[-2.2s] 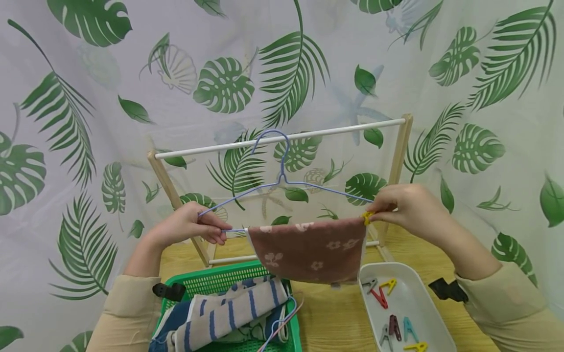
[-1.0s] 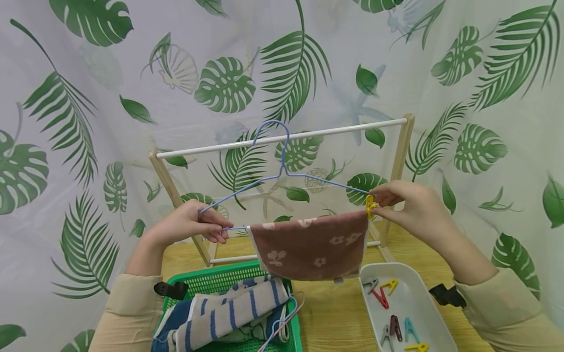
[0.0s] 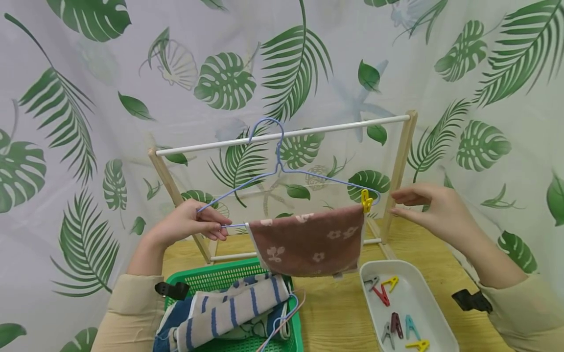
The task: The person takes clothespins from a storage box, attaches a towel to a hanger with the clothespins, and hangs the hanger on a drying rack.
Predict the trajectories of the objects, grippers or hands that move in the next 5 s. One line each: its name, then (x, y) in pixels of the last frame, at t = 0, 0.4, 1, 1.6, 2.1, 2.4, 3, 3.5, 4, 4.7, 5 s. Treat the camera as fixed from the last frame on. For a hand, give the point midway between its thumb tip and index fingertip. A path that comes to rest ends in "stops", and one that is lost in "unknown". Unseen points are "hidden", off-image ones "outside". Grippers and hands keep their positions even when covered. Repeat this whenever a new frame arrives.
blue wire hanger: (279, 171) (281, 172) (281, 173) (281, 176) (283, 178) (284, 178) (285, 178) (287, 179) stops
brown floral towel: (308, 242) (308, 243) (308, 245) (311, 248) (312, 249) (312, 249) (311, 248) (313, 248) stops
yellow clothespin: (366, 200) (367, 202) (367, 204) (370, 207) (371, 209) (371, 209) (372, 210) (372, 211) stops
right hand: (391, 202) (397, 210) (402, 231) (403, 259) (404, 275) (402, 283) (400, 291) (393, 299) (391, 308) stops

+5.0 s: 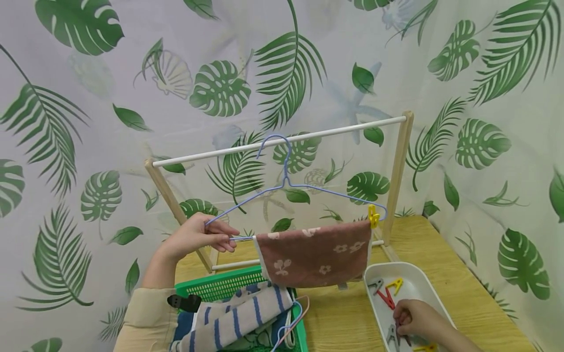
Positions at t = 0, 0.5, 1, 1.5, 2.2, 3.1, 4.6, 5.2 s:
dark red clothespin: (399, 330) (396, 328) (398, 325) (403, 311) (399, 308) (386, 269) (326, 231) (313, 222)
right hand: (394, 312) (391, 312) (390, 303) (392, 296) (389, 297) (383, 263) (334, 224) (323, 213)

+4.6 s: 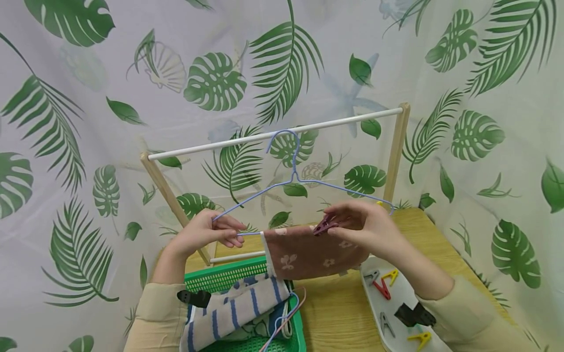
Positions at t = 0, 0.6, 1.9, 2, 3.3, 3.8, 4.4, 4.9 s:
yellow clothespin: (381, 205) (382, 208) (385, 209) (385, 210) hidden (391, 213) (387, 215) (386, 214)
dark red clothespin: (324, 226) (311, 217) (273, 222) (272, 222) (268, 231) stops
right hand: (332, 218) (321, 208) (283, 215) (282, 215) (274, 221) stops

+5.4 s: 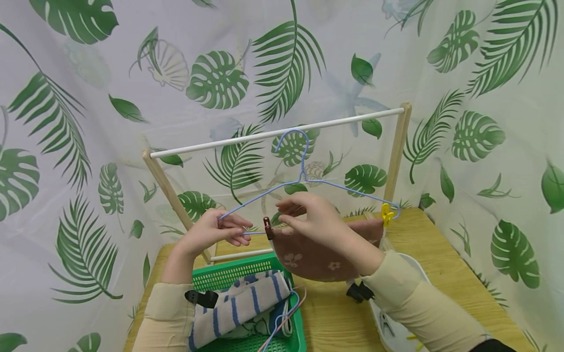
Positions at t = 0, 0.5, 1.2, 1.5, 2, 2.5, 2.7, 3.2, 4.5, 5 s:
blue wire hanger: (302, 180) (300, 177) (299, 174) (299, 174) (301, 172) (302, 173) (303, 171) (306, 163) (298, 166) (296, 169)
brown floral towel: (323, 255) (324, 249) (326, 245) (326, 245) (328, 245) (331, 246) (332, 244) (335, 237) (322, 240) (317, 241)
yellow clothespin: (388, 214) (387, 211) (385, 206) (386, 206) (387, 210) (389, 211) (388, 210) (389, 209) (365, 222) (359, 231)
dark red clothespin: (268, 228) (266, 226) (267, 223) (267, 223) (268, 222) (272, 223) (272, 220) (274, 205) (267, 202) (268, 199)
left hand: (260, 224) (257, 222) (256, 220) (257, 220) (259, 218) (262, 213) (260, 205) (253, 189) (252, 180) (250, 182)
right hand: (287, 209) (327, 183) (363, 172) (367, 182) (365, 191) (367, 189) (368, 187) (370, 184) (353, 194) (348, 200)

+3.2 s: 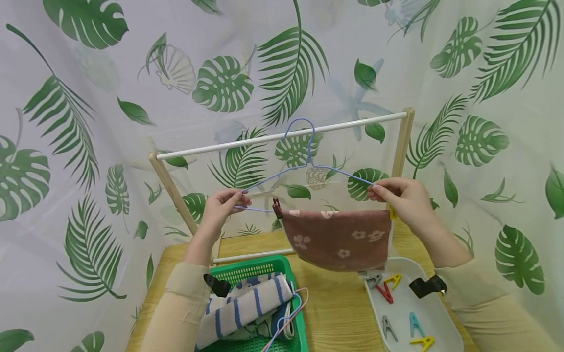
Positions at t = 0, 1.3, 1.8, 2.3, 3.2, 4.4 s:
blue wire hanger: (309, 166) (301, 169) (299, 172) (304, 170) stops
brown floral towel: (337, 240) (324, 243) (319, 244) (324, 244) (322, 243) (316, 231)
yellow clothespin: (392, 212) (368, 225) (362, 234) (358, 233) (358, 228) (359, 214)
dark red clothespin: (277, 207) (270, 204) (271, 201) (283, 192) (281, 190) (276, 185)
left hand: (256, 191) (256, 182) (253, 185) (254, 195) (253, 227) (234, 244)
right hand: (373, 187) (356, 197) (351, 203) (351, 206) (363, 222) (386, 240)

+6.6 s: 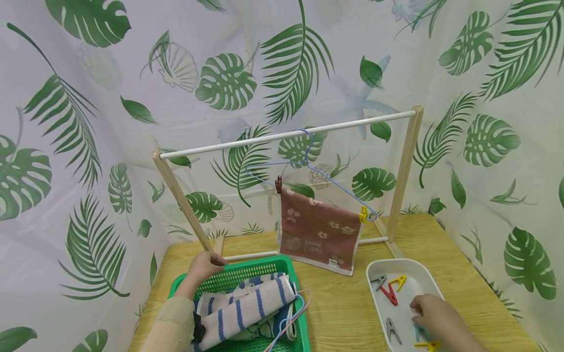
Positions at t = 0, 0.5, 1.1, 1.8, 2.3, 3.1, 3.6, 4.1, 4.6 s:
teal clothespin: (420, 332) (419, 320) (416, 317) (415, 314) (412, 310) (408, 296) (400, 287) (386, 280) (367, 269)
right hand: (408, 305) (409, 310) (408, 312) (408, 309) (405, 300) (397, 288) (390, 278) (380, 270) (363, 263)

